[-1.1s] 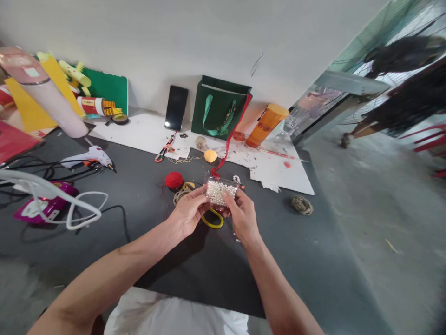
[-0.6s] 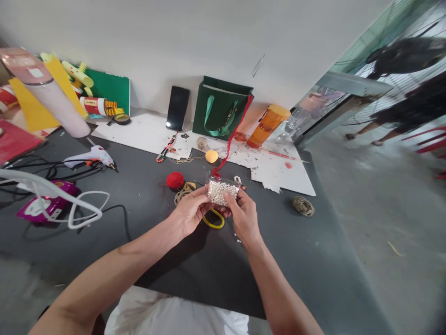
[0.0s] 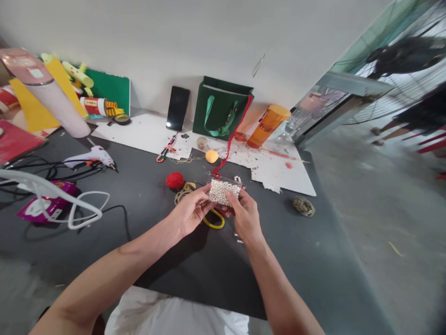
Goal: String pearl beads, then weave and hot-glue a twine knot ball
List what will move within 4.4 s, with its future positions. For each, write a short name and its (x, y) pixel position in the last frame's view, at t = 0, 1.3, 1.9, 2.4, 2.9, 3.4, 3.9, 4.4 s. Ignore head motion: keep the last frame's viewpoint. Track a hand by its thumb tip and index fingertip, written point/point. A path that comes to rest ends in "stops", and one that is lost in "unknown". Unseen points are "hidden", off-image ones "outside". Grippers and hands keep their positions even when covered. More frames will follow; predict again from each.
clear bag of pearl beads: (224, 193) (223, 192) (250, 174) (239, 159) (239, 163) stops
pearl strand on red thread: (238, 238) (238, 238) (238, 238) (238, 238) (238, 238) (238, 238) (244, 238) (248, 237)
left hand: (208, 198)/(212, 185) (209, 202)/(214, 185) (203, 192)/(208, 184) (202, 188)/(209, 184) (198, 190)/(204, 184) (200, 190)/(207, 187) (222, 221)/(218, 231) (196, 299)/(195, 307)
right hand: (226, 190)/(224, 193) (226, 191)/(225, 194) (249, 172)/(251, 178) (245, 155)/(239, 156) (246, 163)/(246, 160) (207, 267)/(202, 269) (220, 232)/(213, 236) (203, 231)/(202, 234)

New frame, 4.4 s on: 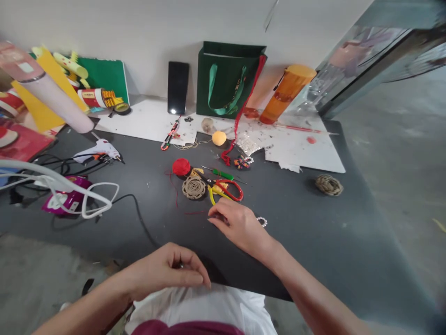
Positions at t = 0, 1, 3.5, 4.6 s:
left hand: (208, 283)/(208, 289) (195, 214)/(198, 220) (215, 214)/(220, 231) (214, 178)/(208, 194)
right hand: (213, 217)/(212, 219) (226, 250)/(225, 261) (240, 178)/(238, 184) (229, 189)/(230, 197)

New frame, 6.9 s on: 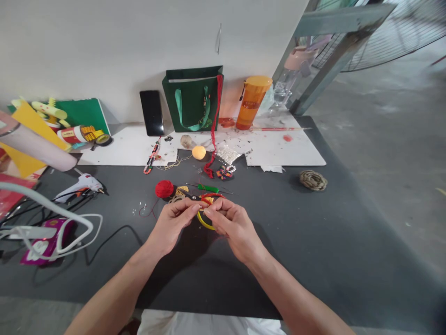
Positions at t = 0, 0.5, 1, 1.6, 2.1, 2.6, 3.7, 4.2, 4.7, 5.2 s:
left hand: (200, 205)/(206, 207) (198, 206)/(204, 208) (196, 208)/(200, 213) (197, 204)/(202, 208) (199, 210)/(202, 210) (194, 202)/(193, 210) (197, 204)/(197, 210) (182, 192)/(182, 198) (150, 207)/(150, 205) (158, 200)/(158, 196)
right hand: (206, 208)/(211, 217) (202, 207)/(204, 216) (199, 211)/(199, 217) (202, 208)/(205, 217) (203, 209)/(205, 216) (200, 211)/(200, 216) (198, 208)/(200, 206) (199, 210)/(204, 216) (195, 214)/(203, 221) (195, 215)/(201, 221)

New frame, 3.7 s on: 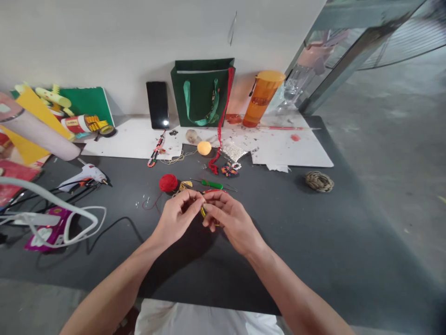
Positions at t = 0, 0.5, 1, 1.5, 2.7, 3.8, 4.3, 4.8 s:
red yarn ball: (169, 183) (169, 183) (169, 183) (168, 182) (184, 167) stops
left hand: (203, 199)/(202, 205) (189, 186)/(188, 192) (153, 200)/(154, 198) (161, 194)/(161, 190) (158, 182)/(158, 182) (170, 174)/(169, 171) (172, 168)/(173, 165) (172, 163)/(176, 159)
right hand: (204, 203)/(205, 202) (205, 205)/(209, 211) (201, 209)/(208, 216) (201, 210)/(206, 216) (198, 213)/(203, 218) (196, 214)/(200, 220) stops

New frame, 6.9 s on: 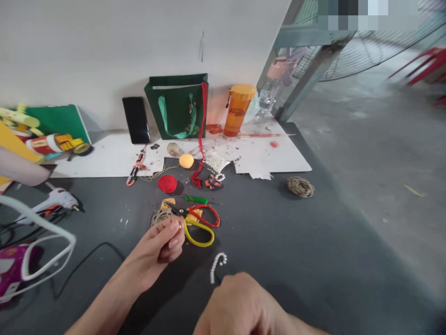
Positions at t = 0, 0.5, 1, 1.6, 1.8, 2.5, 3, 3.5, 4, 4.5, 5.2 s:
pearl strand on red thread: (217, 264) (203, 267) (191, 269) (183, 284) (182, 287) (183, 288) (182, 289) (182, 289) (184, 289) stops

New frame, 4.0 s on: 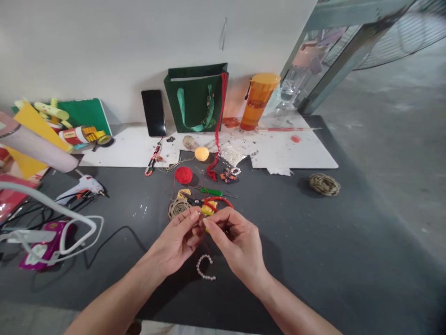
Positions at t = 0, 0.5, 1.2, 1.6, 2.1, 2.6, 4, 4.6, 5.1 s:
pearl strand on red thread: (204, 268) (205, 267) (205, 267) (205, 268) (202, 268) (201, 267) (202, 268) (202, 272) (200, 276)
left hand: (200, 211)/(200, 215) (202, 215)/(201, 217) (201, 217)/(196, 218) (197, 212)/(192, 220) (203, 216)/(199, 221) (196, 216)/(200, 206) (185, 199)/(186, 198) (190, 188)/(189, 192) (184, 186)/(189, 186)
right hand: (206, 219)/(207, 227) (206, 219)/(208, 229) (202, 219)/(205, 224) (200, 225)/(204, 228) (200, 219)/(201, 217) (206, 210)/(210, 218) (208, 211)/(210, 218) (209, 214)/(211, 222) (205, 214)/(208, 219)

